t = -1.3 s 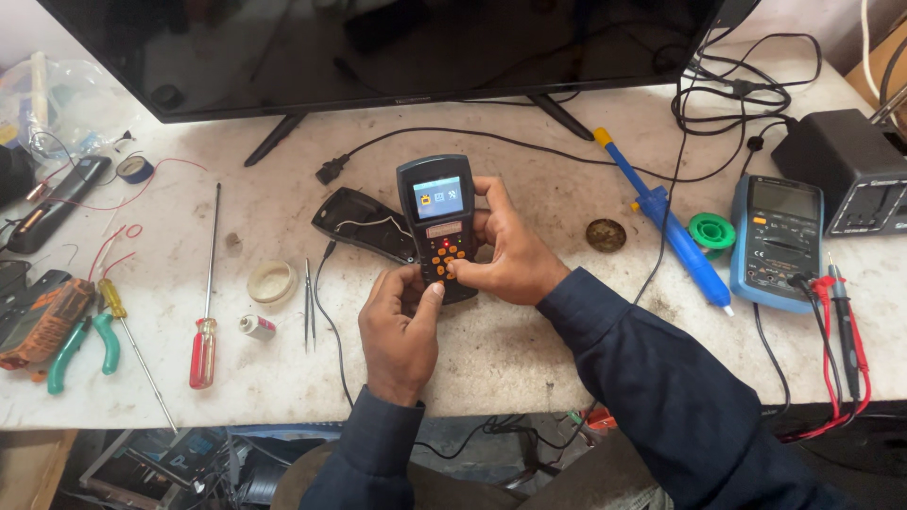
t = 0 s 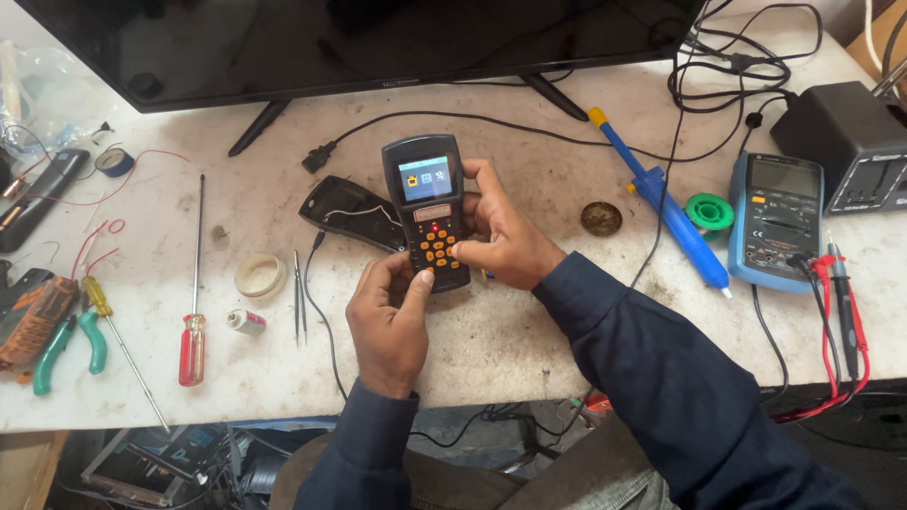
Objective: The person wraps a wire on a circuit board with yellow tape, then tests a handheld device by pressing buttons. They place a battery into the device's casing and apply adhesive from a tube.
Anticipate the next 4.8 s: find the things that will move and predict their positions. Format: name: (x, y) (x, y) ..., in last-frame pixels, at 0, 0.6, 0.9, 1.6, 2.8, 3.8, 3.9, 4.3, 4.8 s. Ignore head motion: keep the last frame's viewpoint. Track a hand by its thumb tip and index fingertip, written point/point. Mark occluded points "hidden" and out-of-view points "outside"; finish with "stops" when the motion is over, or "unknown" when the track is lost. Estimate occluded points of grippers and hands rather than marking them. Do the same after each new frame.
left hand: (427, 273)/(418, 257) (373, 258)/(358, 250) (329, 239)/(304, 238) (330, 235)/(321, 230) (423, 254)/(415, 254) (422, 265)/(414, 259) stops
right hand: (457, 248)/(447, 173) (455, 205)/(450, 171) (451, 203)/(444, 171) (448, 202)/(442, 167) (441, 211)/(437, 173) (448, 250)/(450, 164) (447, 251)/(449, 167) (445, 255)/(441, 174) (439, 252)/(436, 182)

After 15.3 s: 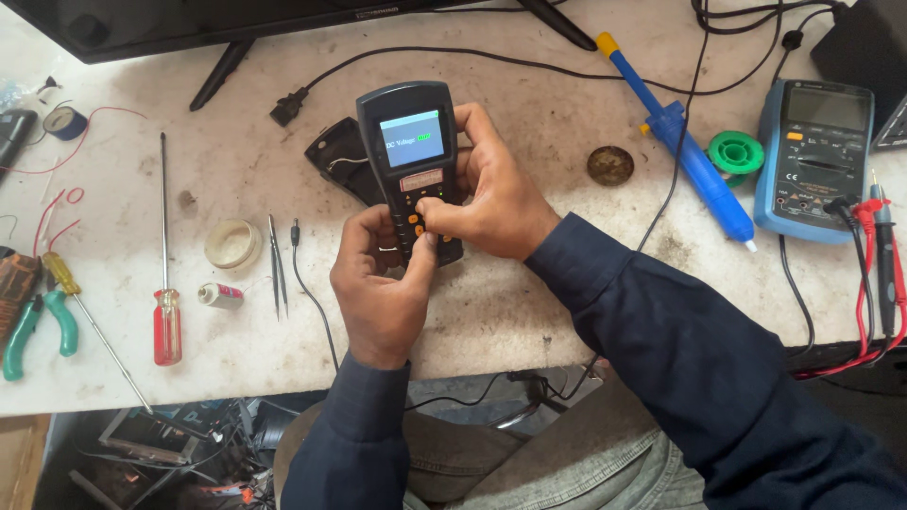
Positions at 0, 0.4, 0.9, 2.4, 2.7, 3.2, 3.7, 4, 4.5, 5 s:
handheld meter body with circuit board: (418, 177) (416, 175) (415, 175) (474, 254) (464, 284) stops
black plastic back casing: (343, 160) (343, 160) (343, 160) (343, 160) (343, 160) (369, 164) (373, 175) (371, 178) (374, 194) (382, 195)
black cable with barrel plug: (295, 234) (295, 234) (295, 234) (295, 234) (295, 234) (317, 228) (329, 210) (330, 209) (328, 234) (328, 237)
left hand: (429, 235)/(401, 210) (412, 248)/(397, 208) (414, 245)/(396, 208) (405, 284)/(414, 253) (418, 329)/(428, 299) (339, 244)/(319, 246) (335, 217)/(325, 218) (332, 215)/(326, 225) (339, 227)/(328, 238) (342, 227)/(332, 228)
right hand: (425, 206)/(432, 134) (424, 204)/(433, 131) (424, 203)/(432, 131) (578, 51)/(494, 109) (473, 125)/(471, 132) (397, 218)/(387, 144) (394, 215)/(365, 167) (399, 222)/(368, 177) (386, 190)/(368, 126) (417, 176)/(413, 167)

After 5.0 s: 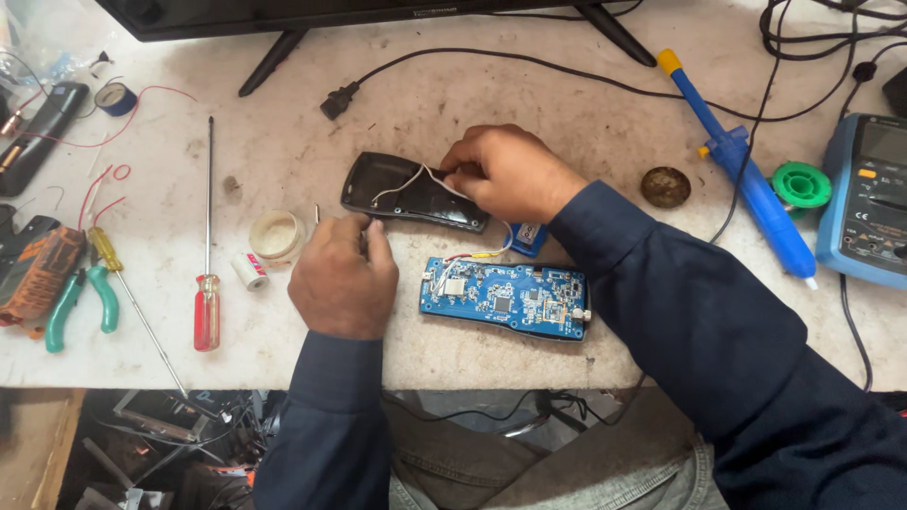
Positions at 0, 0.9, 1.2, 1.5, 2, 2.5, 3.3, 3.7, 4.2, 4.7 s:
handheld meter body with circuit board: (503, 297) (503, 297) (514, 303) (566, 300) (588, 300) (580, 272) stops
black plastic back casing: (415, 194) (312, 214) (328, 236) (401, 280) (436, 276) (448, 286) (448, 286) (483, 302) (489, 290) (490, 300)
blue battery pack: (529, 237) (529, 237) (529, 237) (529, 237) (509, 245) (558, 210) (460, 319) (466, 323) (495, 341) (501, 350)
black cable with barrel plug: (366, 234) (250, 255) (267, 278) (326, 291) (365, 269) (399, 290) stops
left hand: (374, 223)/(364, 223) (300, 247)/(268, 228) (317, 264)/(287, 246) (370, 285)/(340, 254) (408, 278)/(377, 248) (433, 282)/(391, 252) (445, 317)/(442, 278) (449, 316)/(433, 318) (484, 329)/(462, 339) (473, 352)/(470, 310)
right hand: (452, 178)/(449, 168) (489, 281)/(502, 220) (555, 333)/(528, 264) (634, 294)/(559, 275) (528, 237)/(532, 206) (542, 216)/(561, 185) (480, 378)/(498, 342) (467, 394)/(486, 380) (490, 404)/(504, 375) (485, 401)/(516, 354)

